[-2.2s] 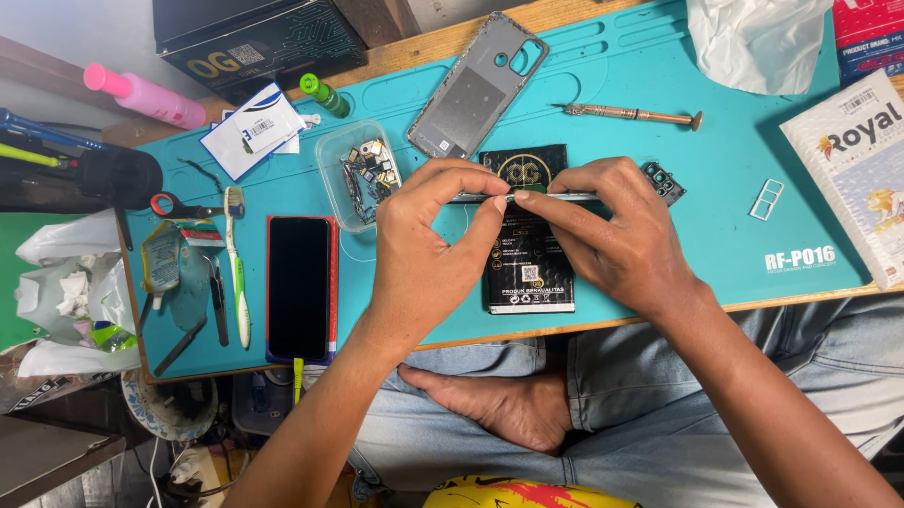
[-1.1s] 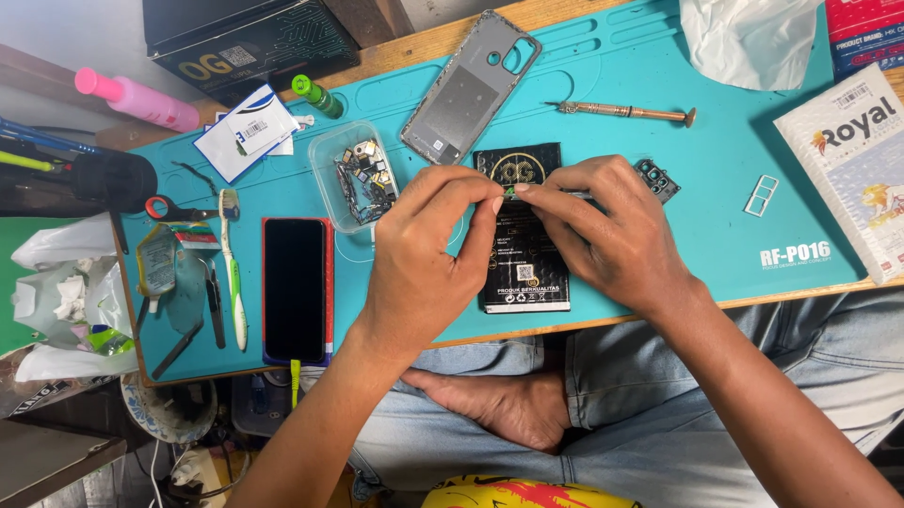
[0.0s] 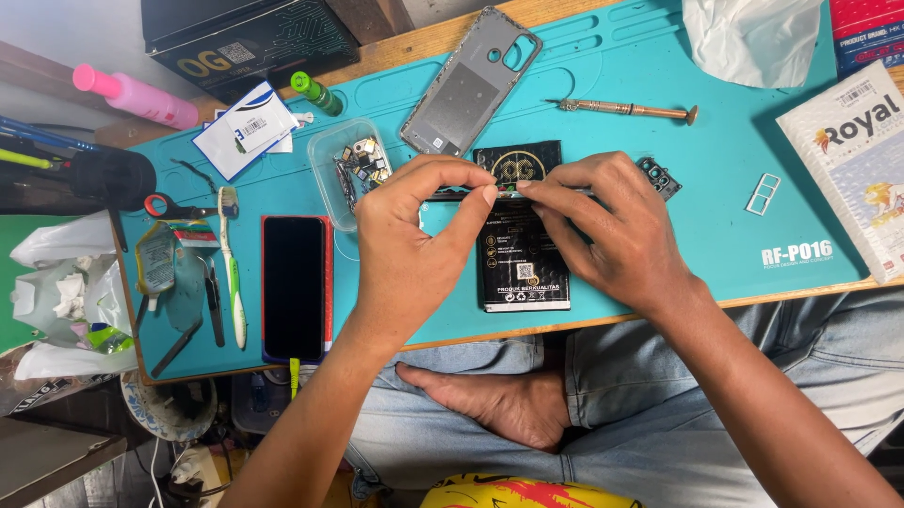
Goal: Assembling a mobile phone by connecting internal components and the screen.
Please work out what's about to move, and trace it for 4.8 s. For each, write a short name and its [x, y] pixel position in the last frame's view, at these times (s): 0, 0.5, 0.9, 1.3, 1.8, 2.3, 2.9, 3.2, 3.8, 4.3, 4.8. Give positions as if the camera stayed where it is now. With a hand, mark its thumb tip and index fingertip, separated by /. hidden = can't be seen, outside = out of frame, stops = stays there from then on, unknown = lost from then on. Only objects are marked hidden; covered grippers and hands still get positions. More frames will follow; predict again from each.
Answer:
left hand: [488, 199]/[489, 187] [492, 210]/[493, 195] [490, 221]/[492, 203] [491, 223]/[492, 207] [497, 223]/[500, 211] [498, 221]/[501, 209] [488, 219]/[493, 197] stops
right hand: [544, 209]/[526, 186] [544, 213]/[530, 194] [545, 218]/[534, 206] [544, 219]/[535, 208] [544, 216]/[533, 206] [543, 216]/[529, 206] [543, 220]/[519, 206] stops

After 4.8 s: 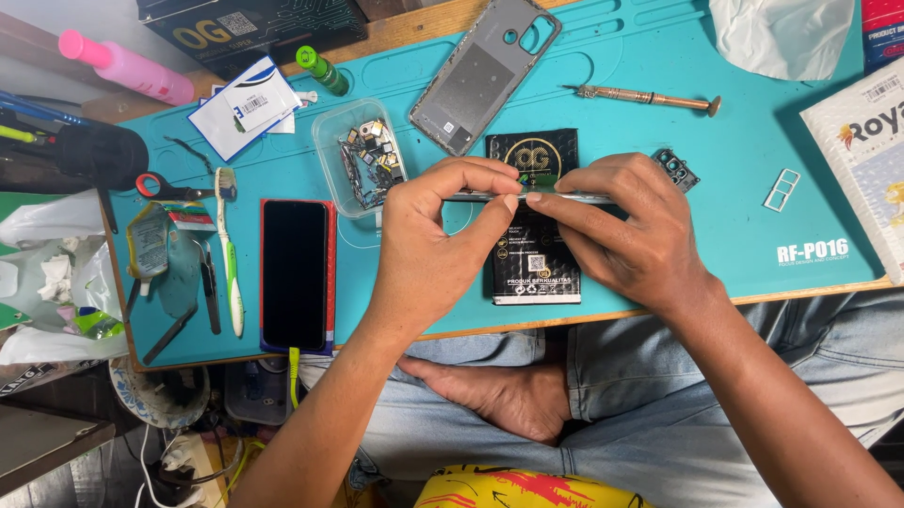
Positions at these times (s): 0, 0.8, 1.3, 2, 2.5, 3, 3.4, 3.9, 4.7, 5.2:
left hand: [510, 208]/[518, 195] [479, 224]/[475, 219] [458, 262]/[466, 243] [476, 222]/[476, 203] [494, 200]/[495, 190] [511, 203]/[512, 194] [512, 200]/[517, 189] stops
right hand: [559, 210]/[537, 197] [561, 201]/[544, 182] [562, 197]/[545, 181] [562, 197]/[548, 179] [562, 200]/[550, 179] [559, 202]/[549, 185] [559, 204]/[547, 185] [557, 203]/[543, 186] [557, 201]/[543, 186] [556, 206]/[535, 192]

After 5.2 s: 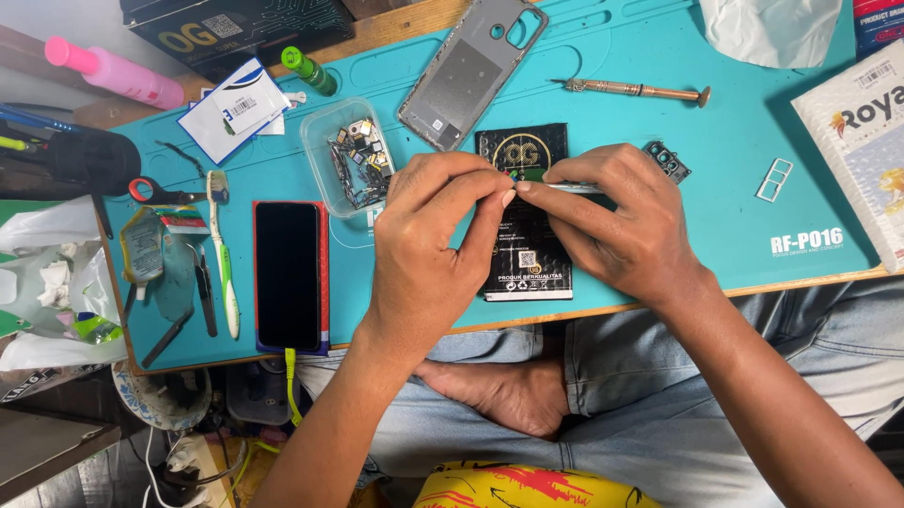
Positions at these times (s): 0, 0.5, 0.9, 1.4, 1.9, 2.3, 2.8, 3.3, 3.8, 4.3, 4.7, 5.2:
right hand: [548, 201]/[525, 187] [550, 200]/[526, 185] [552, 198]/[532, 182] [550, 196]/[536, 180] [556, 198]/[564, 156] [532, 187]/[536, 179] [533, 186]/[534, 180] [536, 186]/[535, 174] [536, 187]/[536, 176] [536, 187]/[532, 177] [534, 190]/[532, 175] [545, 193]/[537, 181]

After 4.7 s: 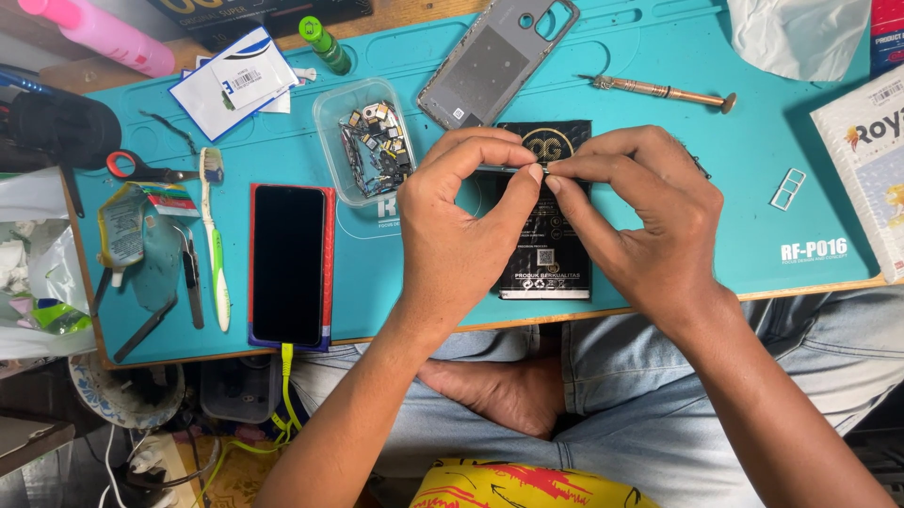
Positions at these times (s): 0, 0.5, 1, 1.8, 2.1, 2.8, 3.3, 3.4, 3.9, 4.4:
smartphone without back cover: [548, 171] [548, 173] [546, 172] [551, 178] [556, 183] [556, 185] [559, 185] [560, 185] [558, 188] [560, 193]
left hand: [529, 178]/[529, 166] [530, 178]/[526, 169] [527, 178]/[526, 167] [532, 183]/[529, 172] [535, 189]/[533, 177] [530, 189]/[533, 179] [532, 191]/[533, 180] [533, 192]/[533, 181] [534, 195]/[533, 186] [526, 205]/[528, 191]
right hand: [559, 182]/[559, 166] [567, 186]/[563, 172] [569, 185]/[559, 175] [559, 187]/[570, 174] [555, 194]/[565, 189] [552, 193]/[563, 188] [553, 194]/[559, 190] [551, 193]/[559, 190] [549, 197]/[556, 190] [547, 205]/[552, 193]

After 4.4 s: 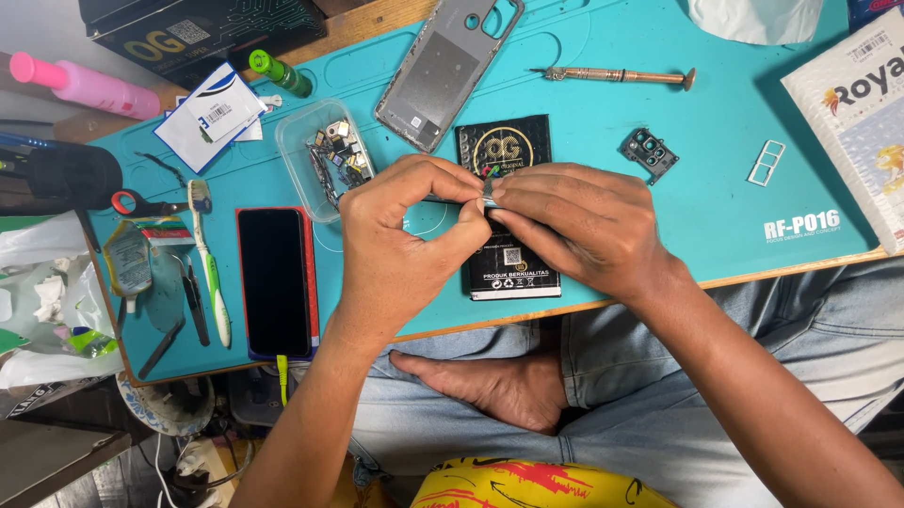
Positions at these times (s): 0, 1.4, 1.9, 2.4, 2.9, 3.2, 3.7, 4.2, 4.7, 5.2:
smartphone without back cover: [508, 200] [506, 204] [505, 205] [508, 203] [516, 180] [472, 194] [511, 226] stops
left hand: [475, 217]/[471, 204] [473, 214]/[469, 196] [476, 217]/[470, 201] [476, 217]/[474, 200] [496, 240]/[440, 163] [482, 241]/[460, 152] [498, 276]/[509, 195] [498, 268]/[517, 193] [502, 263]/[517, 194] [499, 261]/[512, 193]
right hand: [503, 212]/[503, 201] [502, 212]/[502, 200] [501, 215]/[499, 204] [503, 216]/[500, 204] [537, 199]/[548, 177] [536, 266]/[510, 218] [518, 219]/[537, 114] [521, 227]/[544, 129] [520, 226]/[543, 129] [514, 245]/[540, 132]

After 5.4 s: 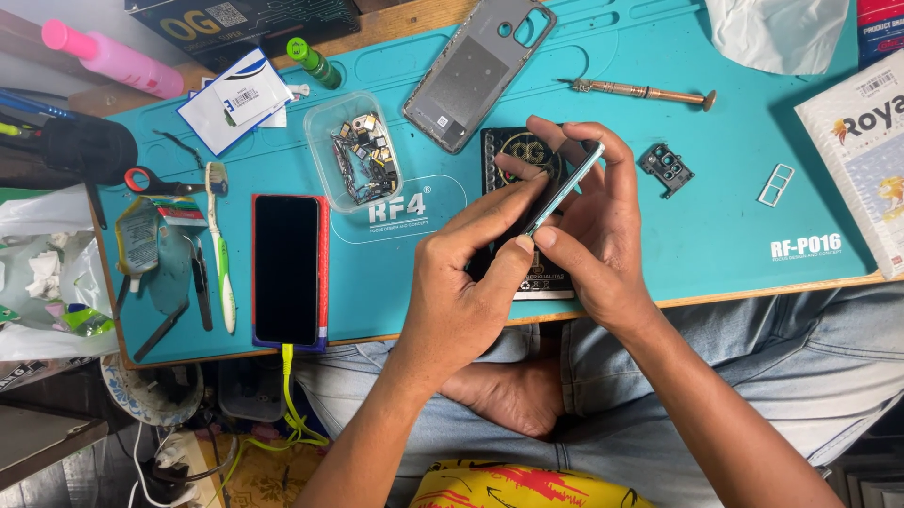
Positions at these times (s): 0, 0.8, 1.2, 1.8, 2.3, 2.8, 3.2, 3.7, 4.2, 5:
smartphone without back cover: [542, 213] [537, 214] [537, 215] [538, 213] [537, 214] [542, 215] [548, 241] [557, 205] [554, 201] [557, 171]
left hand: [521, 250]/[543, 183] [521, 252]/[537, 186] [519, 252]/[539, 185] [523, 250]/[543, 183] [524, 251]/[541, 186] [524, 260]/[527, 197] [504, 240]/[529, 229] [502, 220]/[501, 158] [518, 230]/[523, 196] [519, 211]/[531, 184]
right hand: [533, 240]/[572, 127] [527, 240]/[570, 128] [526, 237]/[567, 132] [530, 237]/[573, 127] [527, 238]/[569, 132] [551, 228]/[588, 135] [646, 199]/[566, 147] [582, 257]/[554, 145] [558, 263]/[554, 135] [553, 233]/[576, 91]

